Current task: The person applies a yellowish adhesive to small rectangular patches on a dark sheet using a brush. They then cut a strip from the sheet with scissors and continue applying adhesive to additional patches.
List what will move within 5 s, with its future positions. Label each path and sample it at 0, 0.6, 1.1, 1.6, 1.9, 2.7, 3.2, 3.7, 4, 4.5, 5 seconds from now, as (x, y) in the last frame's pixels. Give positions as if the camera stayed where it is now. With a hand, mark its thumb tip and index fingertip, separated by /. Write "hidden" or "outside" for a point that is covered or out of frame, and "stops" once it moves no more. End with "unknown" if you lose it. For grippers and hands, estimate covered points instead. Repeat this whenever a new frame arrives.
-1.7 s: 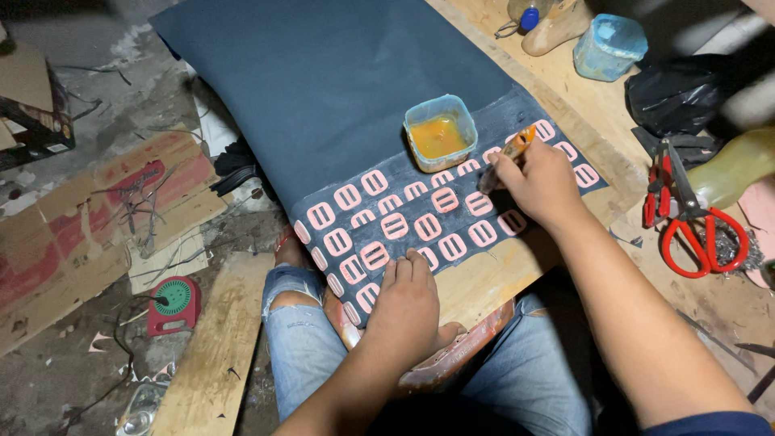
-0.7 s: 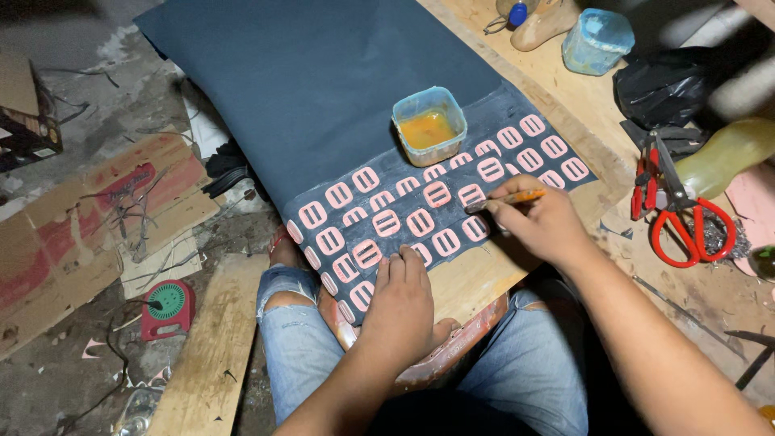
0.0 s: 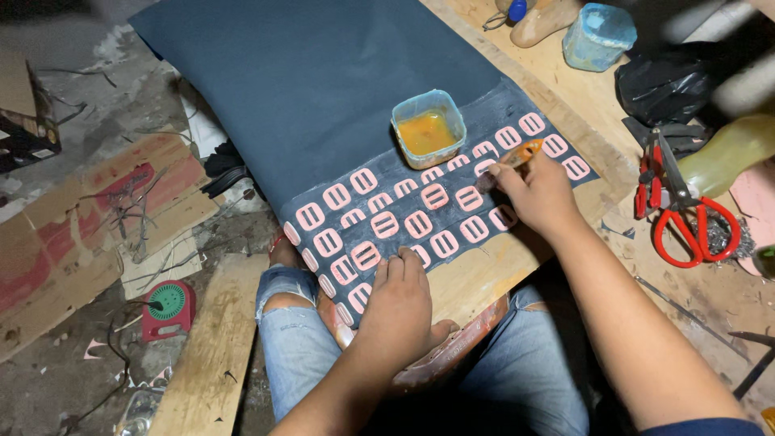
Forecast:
orange-handled glue brush: (509, 163) (488, 167) (477, 171) (492, 171) (490, 171) (508, 165) (506, 174) (520, 169) (505, 167) (483, 184) (510, 163)
right hand: (496, 169)/(504, 170) (478, 179)/(485, 172) (470, 183)/(481, 172) (481, 184)/(489, 176) (474, 190)/(487, 181) (486, 169)/(504, 181) (489, 172)/(502, 187) (507, 160)/(503, 178) (484, 168)/(492, 182) (464, 188)/(475, 188) (495, 166)/(505, 169)

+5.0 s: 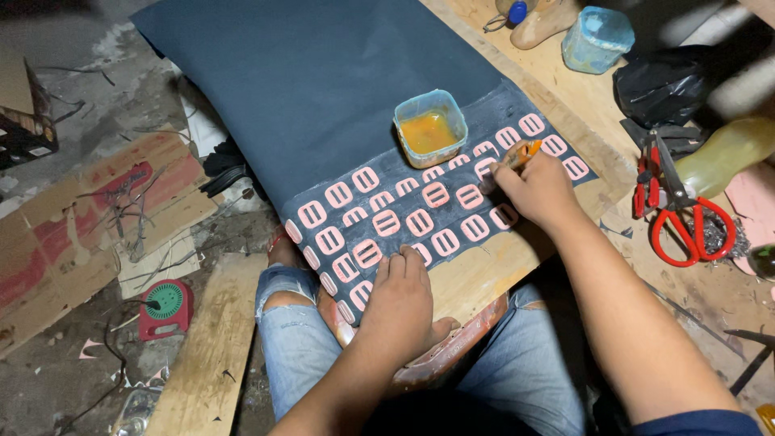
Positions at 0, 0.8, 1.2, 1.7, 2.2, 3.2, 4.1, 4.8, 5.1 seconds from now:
orange-handled glue brush: (510, 163) (490, 208) (487, 204) (470, 226) (478, 226) (518, 203) (483, 128) (479, 156) (473, 151)
narrow dark strip with pink patches: (419, 213) (419, 213) (419, 213) (419, 213) (418, 209) (385, 210) (380, 215) stops
left hand: (451, 326)/(409, 263) (453, 330)/(409, 263) (452, 326)/(408, 258) (439, 325)/(410, 267) (359, 237)/(347, 212) (300, 222)/(298, 209) (394, 267)/(396, 248) (444, 269)/(438, 233) (443, 269)/(438, 232)
right hand: (494, 166)/(504, 169) (473, 199)/(483, 212) (465, 202)/(474, 207) (453, 224)/(461, 227) (462, 223)/(470, 224) (507, 200)/(510, 191) (475, 130)/(481, 130) (464, 152)/(478, 153) (458, 148)/(474, 150)

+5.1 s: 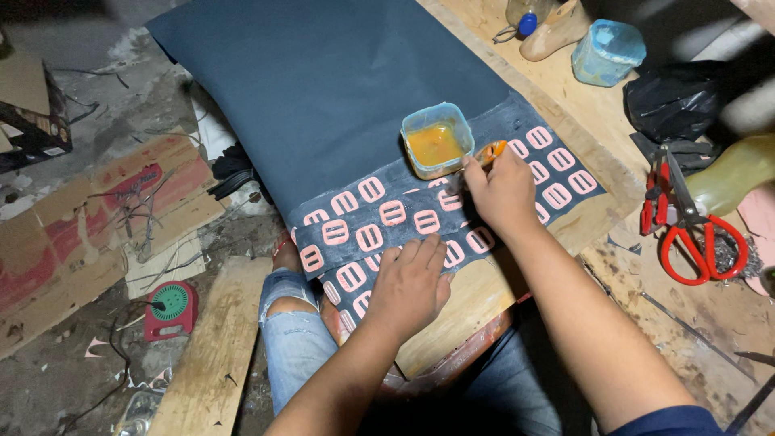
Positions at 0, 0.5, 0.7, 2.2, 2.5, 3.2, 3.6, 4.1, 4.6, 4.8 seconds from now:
orange-handled glue brush: (480, 162) (464, 162) (477, 160) (494, 210) (489, 204) (473, 184) (464, 124) (481, 158) (472, 173) (473, 167)
right hand: (465, 159)/(481, 161) (451, 174)/(459, 164) (466, 172)/(479, 160) (489, 216)/(487, 206) (480, 210)/(483, 200) (469, 189)/(474, 177) (456, 130)/(464, 116) (470, 162)/(483, 154) (462, 175)/(476, 170) (458, 174)/(473, 165)

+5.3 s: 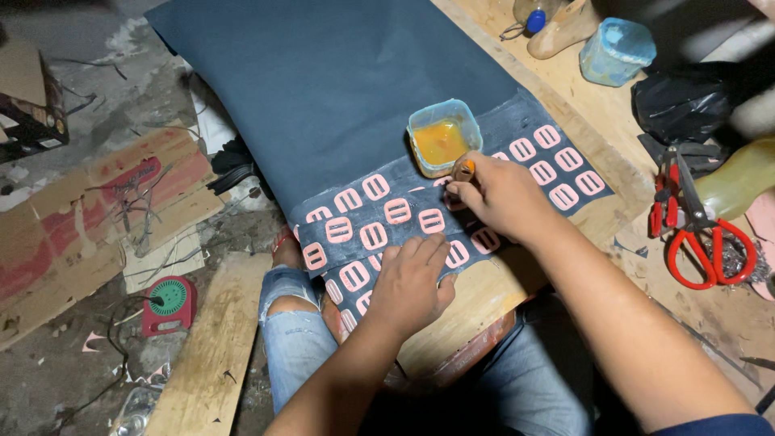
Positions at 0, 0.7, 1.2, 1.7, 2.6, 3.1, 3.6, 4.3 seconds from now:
orange-handled glue brush: (461, 174) (496, 193) (498, 193) (475, 181) (486, 181) (506, 197) (494, 192) (505, 174)
right hand: (456, 189)/(464, 177) (493, 205)/(483, 204) (486, 203)/(488, 192) (466, 196)/(469, 182) (473, 184)/(478, 188) (495, 199)/(508, 197) (486, 197)/(492, 190) (494, 167)/(497, 181)

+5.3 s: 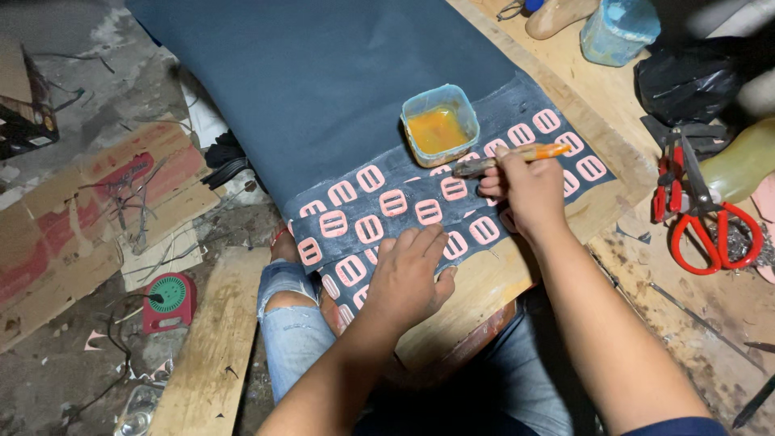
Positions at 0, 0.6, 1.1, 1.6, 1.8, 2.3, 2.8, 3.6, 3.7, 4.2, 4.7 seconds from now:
orange-handled glue brush: (510, 159) (509, 180) (507, 174) (490, 163) (482, 177) (478, 173) (475, 164) (559, 159) (567, 161) (505, 213) (535, 192)
right hand: (501, 148)/(494, 162) (488, 180)/(500, 188) (489, 181)/(500, 182) (462, 162)/(476, 165) (468, 177)/(477, 176) (473, 182)/(472, 171) (466, 175)/(465, 166) (545, 165)/(548, 157) (555, 161)/(557, 153) (499, 217)/(500, 205) (523, 191)/(524, 189)

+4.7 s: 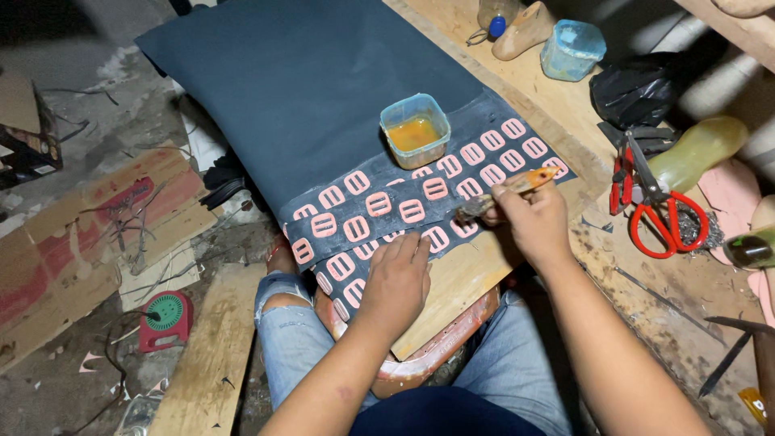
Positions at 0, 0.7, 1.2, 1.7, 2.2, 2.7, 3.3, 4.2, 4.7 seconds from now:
orange-handled glue brush: (506, 194) (509, 200) (509, 200) (506, 201) (503, 208) (507, 216) (524, 210) (552, 135) (566, 101)
narrow dark strip with pink patches: (372, 217) (371, 214) (370, 213) (364, 208) (269, 35) (353, 38) (367, 56) stops
large dark sheet with pink patches: (360, 134) (360, 134) (360, 134) (360, 134) (360, 134) (360, 134) (360, 134) (357, 139) (379, 131)
left hand: (428, 270)/(428, 240) (279, 254)/(277, 247) (283, 256)/(280, 249) (273, 231)/(279, 212) (225, 16)/(232, 4) (290, 69)/(274, 69) (248, 202)/(236, 207) (286, 278)/(296, 269) (354, 278)/(358, 272)
right hand: (496, 194)/(497, 192) (505, 192)/(518, 189) (504, 192)/(520, 187) (503, 195)/(521, 188) (502, 203)/(519, 194) (504, 214)/(524, 203) (534, 201)/(534, 203) (530, 156)/(550, 147) (572, 134)/(588, 116)

